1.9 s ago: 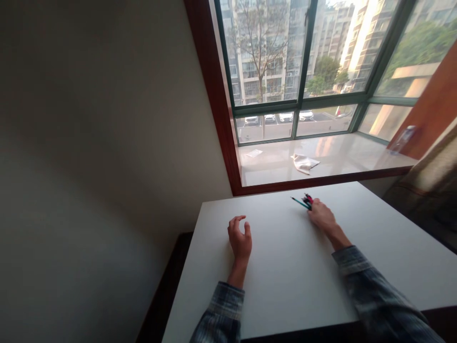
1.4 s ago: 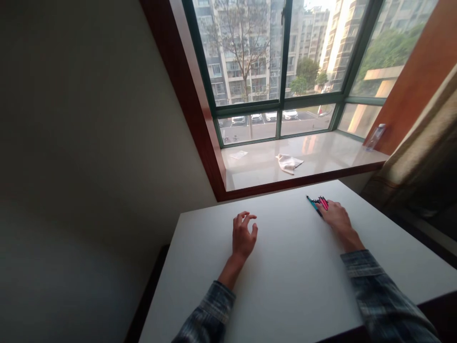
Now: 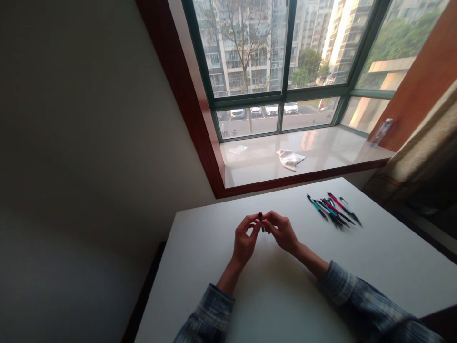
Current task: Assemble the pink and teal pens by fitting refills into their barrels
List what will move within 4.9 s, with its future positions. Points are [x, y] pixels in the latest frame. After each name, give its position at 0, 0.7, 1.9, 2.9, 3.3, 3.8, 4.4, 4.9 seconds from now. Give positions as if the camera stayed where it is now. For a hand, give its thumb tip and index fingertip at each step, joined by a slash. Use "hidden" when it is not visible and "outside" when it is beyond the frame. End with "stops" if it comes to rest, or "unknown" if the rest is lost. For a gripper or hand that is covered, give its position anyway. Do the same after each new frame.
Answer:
pink pen barrel: [261, 221] [261, 226] [253, 224] [254, 226] [254, 227] [237, 220] [241, 229] [254, 235]
small silver pen tip: hidden hidden hidden hidden hidden [261, 217] [252, 219] [252, 219]
left hand: [260, 223]/[262, 217] [263, 228]/[267, 229] [254, 224]/[259, 223] [257, 223]/[259, 227] [257, 223]/[260, 228] [240, 216]/[241, 214] [247, 227]/[244, 225] [259, 234]/[259, 232]
right hand: [262, 221]/[261, 222] [259, 215]/[254, 214] [264, 214]/[268, 222] [265, 216]/[263, 207] [264, 217]/[263, 209] [262, 217]/[260, 211] [252, 226]/[259, 223] [257, 220]/[270, 230]

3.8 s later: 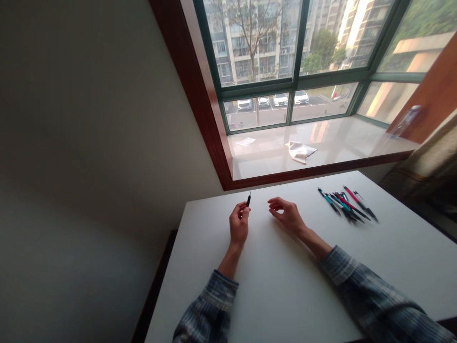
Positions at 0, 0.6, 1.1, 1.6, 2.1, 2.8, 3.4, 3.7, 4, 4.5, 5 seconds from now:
pink pen barrel: [245, 211] [250, 219] [263, 225] stops
left hand: [248, 206]/[249, 205] [255, 217]/[253, 215] [268, 225]/[267, 223] [268, 224]/[268, 221] stops
right hand: [271, 208]/[268, 202] [261, 216]/[267, 214] [266, 210]/[279, 221] [264, 214]/[263, 214] [264, 215]/[261, 199] stops

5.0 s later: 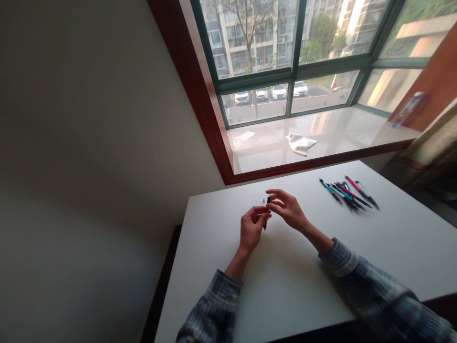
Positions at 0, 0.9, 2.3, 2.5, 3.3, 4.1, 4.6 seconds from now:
pink pen barrel: [267, 215] [266, 216] [253, 212] [244, 210] [247, 210] [252, 213] [246, 207]
black pen grip section: hidden [280, 184] [256, 211] stops
thin white pen refill: hidden [268, 206] [265, 199] [257, 213] [271, 213] [265, 215] [265, 215]
left hand: [270, 212]/[269, 209] [270, 214]/[267, 211] [257, 211]/[259, 210] [252, 207]/[252, 206] [255, 206]/[255, 209] [261, 209]/[262, 214] [251, 205]/[252, 200]
right hand: [268, 204]/[266, 192] [279, 190]/[280, 181] [268, 194]/[266, 195] [260, 207]/[260, 207] [272, 207]/[269, 205] [263, 214]/[257, 207] [267, 212]/[259, 205]

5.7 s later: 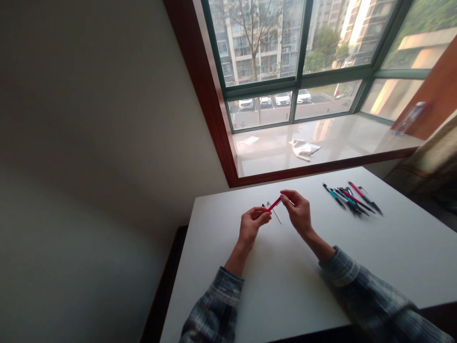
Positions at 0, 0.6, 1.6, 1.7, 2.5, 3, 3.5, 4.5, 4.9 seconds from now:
pink pen barrel: [273, 205] [263, 215] [264, 215] [264, 215] [267, 216] [267, 216] [267, 216] [270, 214] [270, 212]
left hand: [271, 213]/[268, 211] [252, 204]/[248, 204] [251, 204]/[248, 204] [252, 204]/[248, 204] [268, 212]/[268, 212] [258, 207]/[257, 205] [266, 218]/[269, 215] stops
right hand: [281, 196]/[281, 193] [265, 217]/[259, 217] [264, 226]/[260, 226] [265, 224]/[261, 226] [267, 213]/[267, 213] [273, 214]/[271, 215] [276, 211]/[274, 212] [279, 215]/[276, 218] [280, 214]/[276, 216]

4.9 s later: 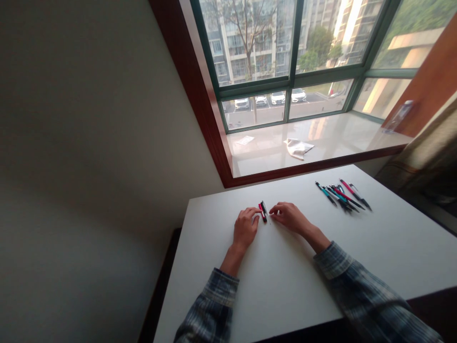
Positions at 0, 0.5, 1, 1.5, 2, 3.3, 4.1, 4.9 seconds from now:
teal pen: hidden hidden [301, 190] [249, 210] [261, 214] [253, 212] [249, 211] [262, 215]
left hand: [257, 217]/[264, 214] [255, 213]/[261, 209] [256, 209]/[259, 208] [251, 207]/[250, 198] [261, 217]/[264, 214] [256, 209]/[259, 213] [254, 210]/[254, 208] [266, 213]/[270, 221]
right hand: [273, 214]/[269, 216] [318, 180]/[318, 176] [299, 182]/[295, 177] [254, 220]/[249, 217] [271, 203]/[283, 214] [276, 199]/[274, 195] [269, 198]/[270, 195] [263, 206]/[274, 213]

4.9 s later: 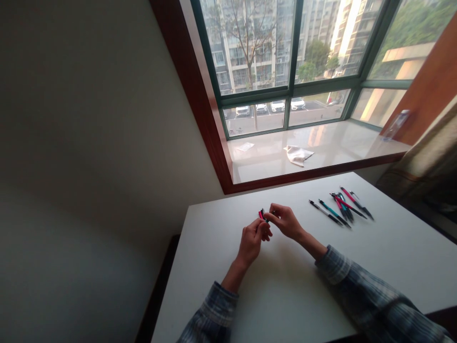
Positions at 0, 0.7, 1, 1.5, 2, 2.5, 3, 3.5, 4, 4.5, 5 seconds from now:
teal pen: [262, 224] [262, 222] [261, 223] [262, 222] [263, 221] [264, 222] [257, 221] stops
black pen grip section: hidden hidden hidden hidden hidden hidden [283, 196] [281, 214] [276, 213] stops
left hand: [267, 222]/[270, 230] [264, 219]/[268, 226] [264, 219]/[268, 225] [264, 219]/[269, 225] [265, 219]/[270, 224] [264, 220]/[270, 222] [258, 217]/[263, 217] [252, 214]/[257, 215] [253, 214]/[258, 215] stops
right hand: [264, 214]/[274, 221] [266, 215]/[263, 202] [267, 214]/[263, 201] [267, 213]/[263, 200] [267, 214]/[263, 199] [266, 213]/[262, 197] [282, 198]/[279, 193] [285, 220]/[277, 210] [279, 219]/[276, 218] [276, 219]/[274, 216] [275, 217]/[273, 215]

